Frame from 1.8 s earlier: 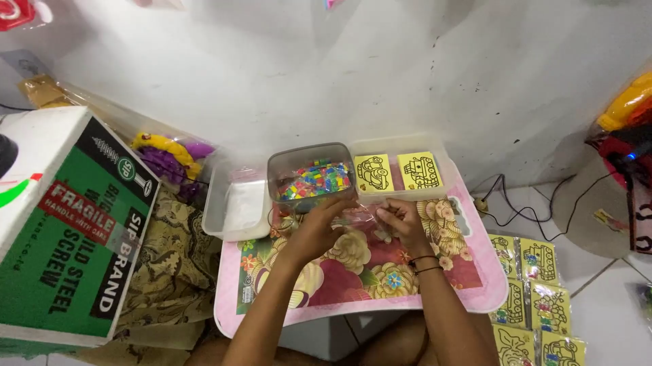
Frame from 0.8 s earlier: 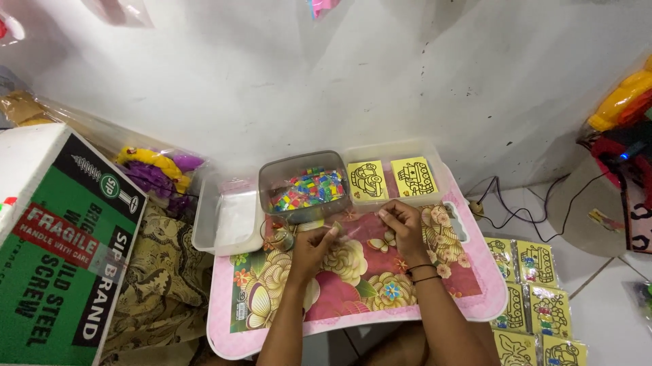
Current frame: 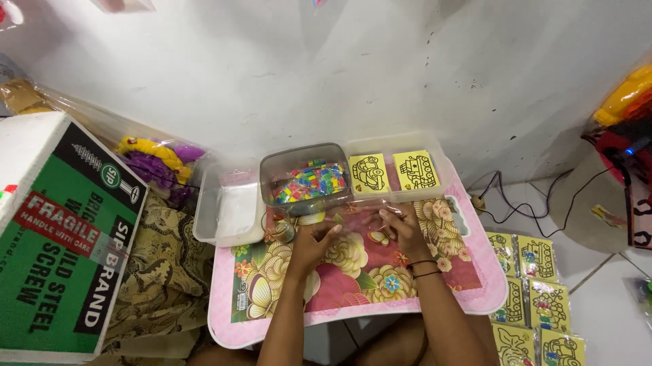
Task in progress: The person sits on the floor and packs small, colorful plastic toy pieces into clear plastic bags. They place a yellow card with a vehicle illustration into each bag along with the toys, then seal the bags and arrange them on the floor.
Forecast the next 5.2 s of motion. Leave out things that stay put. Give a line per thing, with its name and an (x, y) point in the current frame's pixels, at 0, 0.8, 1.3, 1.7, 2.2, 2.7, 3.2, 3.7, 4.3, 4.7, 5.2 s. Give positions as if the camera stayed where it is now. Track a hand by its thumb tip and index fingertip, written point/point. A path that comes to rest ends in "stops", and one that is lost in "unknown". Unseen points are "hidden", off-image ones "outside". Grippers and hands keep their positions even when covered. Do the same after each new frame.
clear plastic bag: (351, 220) (358, 211) (352, 206) (352, 208) (350, 211) (351, 211) (350, 212) (350, 214) (353, 215) (364, 224) (365, 221)
yellow card with tank drawing: (416, 170) (416, 170) (409, 163) (406, 170) (408, 190) (408, 210) (412, 210) (402, 213) (396, 221) (388, 229) (378, 226)
left hand: (339, 228)/(344, 230) (334, 221)/(335, 236) (330, 219)/(336, 228) (330, 219)/(335, 230) (330, 219)/(334, 233) (328, 217)/(332, 233) (330, 219)/(335, 225) (329, 220)/(335, 224) (329, 221)/(336, 223) (339, 229)/(343, 232) (340, 228)/(343, 231)
right hand: (383, 210)/(371, 211) (411, 199)/(396, 197) (400, 181)/(413, 169) (413, 167)/(417, 165) (430, 210)/(413, 192) (416, 214)/(432, 194) (424, 209)/(431, 197) (417, 205)/(423, 192) (411, 208)/(411, 199) (404, 209)/(399, 200) (387, 223)/(396, 209)

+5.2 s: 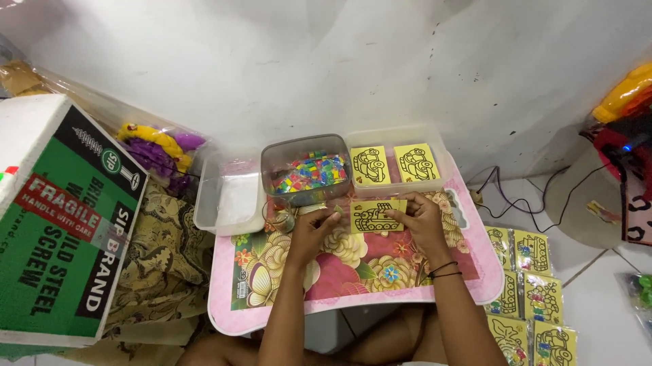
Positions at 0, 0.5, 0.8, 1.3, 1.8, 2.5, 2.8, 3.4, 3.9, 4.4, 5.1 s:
yellow card with tank drawing: (378, 216) (364, 214) (359, 212) (354, 212) (354, 213) (355, 217) (356, 219) (361, 215) (356, 217) stops
left hand: (340, 217)/(343, 220) (345, 226)/(344, 223) (341, 223)/(342, 218) (343, 223)/(337, 205) (348, 224)/(339, 204) (347, 226)/(341, 207) (349, 229)/(343, 207) (338, 224)/(339, 204) (337, 224)/(340, 204) (339, 223)/(342, 207) (336, 216)/(339, 201)
right hand: (386, 214)/(396, 200) (388, 213)/(393, 197) (389, 214)/(388, 202) (385, 217)/(384, 200) (384, 218)/(384, 199) (394, 210)/(391, 203) (382, 218)/(386, 207) (388, 213)/(387, 209) (382, 216)/(383, 213) stops

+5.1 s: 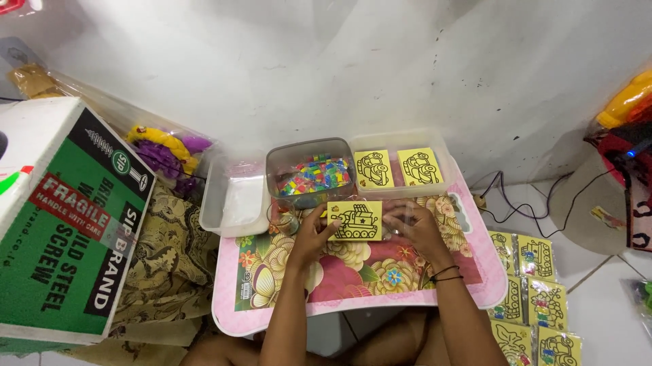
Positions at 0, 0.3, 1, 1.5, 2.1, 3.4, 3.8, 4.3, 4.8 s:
clear plastic bag: (369, 220) (365, 220) (363, 218) (354, 219) (357, 240) (355, 233) (357, 228) (354, 208) (354, 209)
yellow card with tank drawing: (354, 221) (349, 221) (343, 221) (343, 221) (348, 238) (342, 231) (343, 228) (342, 210) (344, 211)
small packet of colorful pieces: hidden hidden hidden hidden hidden (376, 174) (396, 210) stops
left hand: (340, 219)/(342, 204) (340, 217)/(327, 201) (332, 213)/(330, 207) (335, 218)/(334, 208) (337, 227)/(336, 222) (331, 220)/(331, 211) (331, 218)/(330, 209) (331, 205)/(317, 192) (328, 209)/(317, 195)
right hand: (384, 220)/(383, 220) (404, 204)/(388, 215) (422, 196)/(413, 201) (360, 172)/(354, 170) (305, 177)/(333, 186) (390, 179)/(393, 161) (392, 209)/(391, 206) (386, 218)/(384, 206) (387, 218)/(386, 201)

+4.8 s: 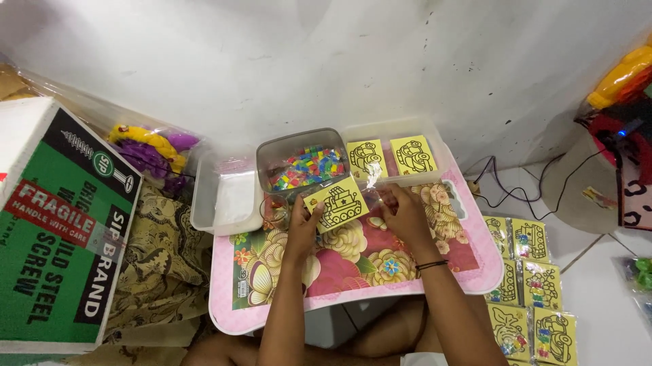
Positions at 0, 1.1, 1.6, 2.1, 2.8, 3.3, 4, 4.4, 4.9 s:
clear plastic bag: (347, 201) (349, 202) (349, 202) (348, 202) (351, 203) (352, 206) (364, 223) (371, 234) (370, 227)
yellow card with tank drawing: (337, 204) (337, 206) (338, 205) (338, 205) (337, 207) (338, 209) (351, 226) (361, 237) (361, 229)
small packet of colorful pieces: (385, 199) (386, 197) (380, 196) (382, 193) (385, 189) (379, 194) (357, 217) (356, 222) (354, 215)
left hand: (321, 203)/(309, 189) (326, 201)/(309, 189) (321, 203)/(308, 189) (322, 203)/(308, 191) (327, 200)/(307, 190) (333, 200)/(313, 190) (343, 219)/(345, 207) (348, 232)/(347, 227) (351, 228)/(343, 235)
right hand: (380, 209)/(379, 193) (383, 204)/(386, 188) (388, 201)/(386, 192) (383, 203)/(381, 195) (398, 191)/(400, 182) (392, 195)/(397, 185) (369, 215)/(368, 197) (372, 214)/(385, 221) (369, 221)/(371, 214)

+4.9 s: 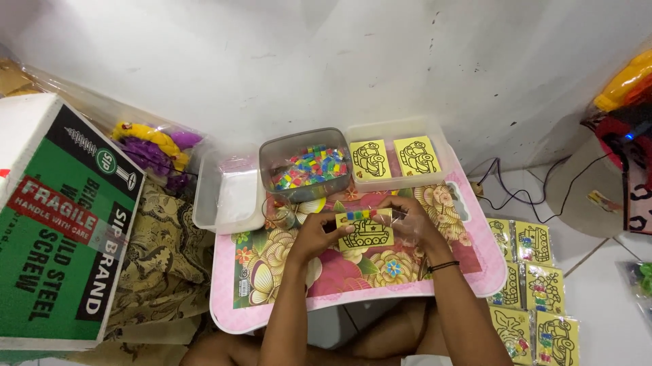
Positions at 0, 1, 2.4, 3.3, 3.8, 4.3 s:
clear plastic bag: (374, 228) (375, 232) (376, 232) (369, 217) stops
yellow card with tank drawing: (365, 230) (366, 233) (367, 234) (357, 221) stops
small packet of colorful pieces: (358, 216) (351, 220) (350, 218) (338, 209) (340, 206) (341, 204)
left hand: (355, 229)/(347, 236) (350, 227)/(341, 241) (349, 226)/(338, 239) (336, 216)/(339, 224) stops
right hand: (373, 222)/(375, 215) (370, 225)/(374, 223) (369, 217)/(369, 214) (413, 185)/(392, 205) (407, 194)/(401, 203) (415, 184)/(409, 201)

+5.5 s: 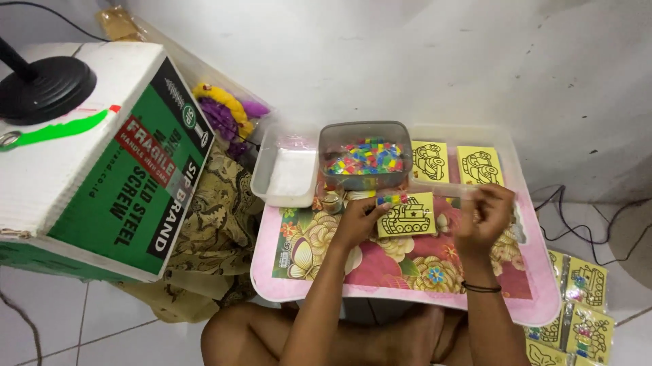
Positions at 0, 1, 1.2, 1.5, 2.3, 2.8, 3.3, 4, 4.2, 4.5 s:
right hand: (469, 193)/(483, 186) (342, 204)/(334, 200) (341, 204)/(333, 200) (339, 207)/(333, 202) (332, 202)/(325, 200) (462, 193)/(465, 191) (469, 217)/(470, 212) (471, 217)/(470, 216) (483, 213)/(480, 211) (470, 220)/(471, 216)

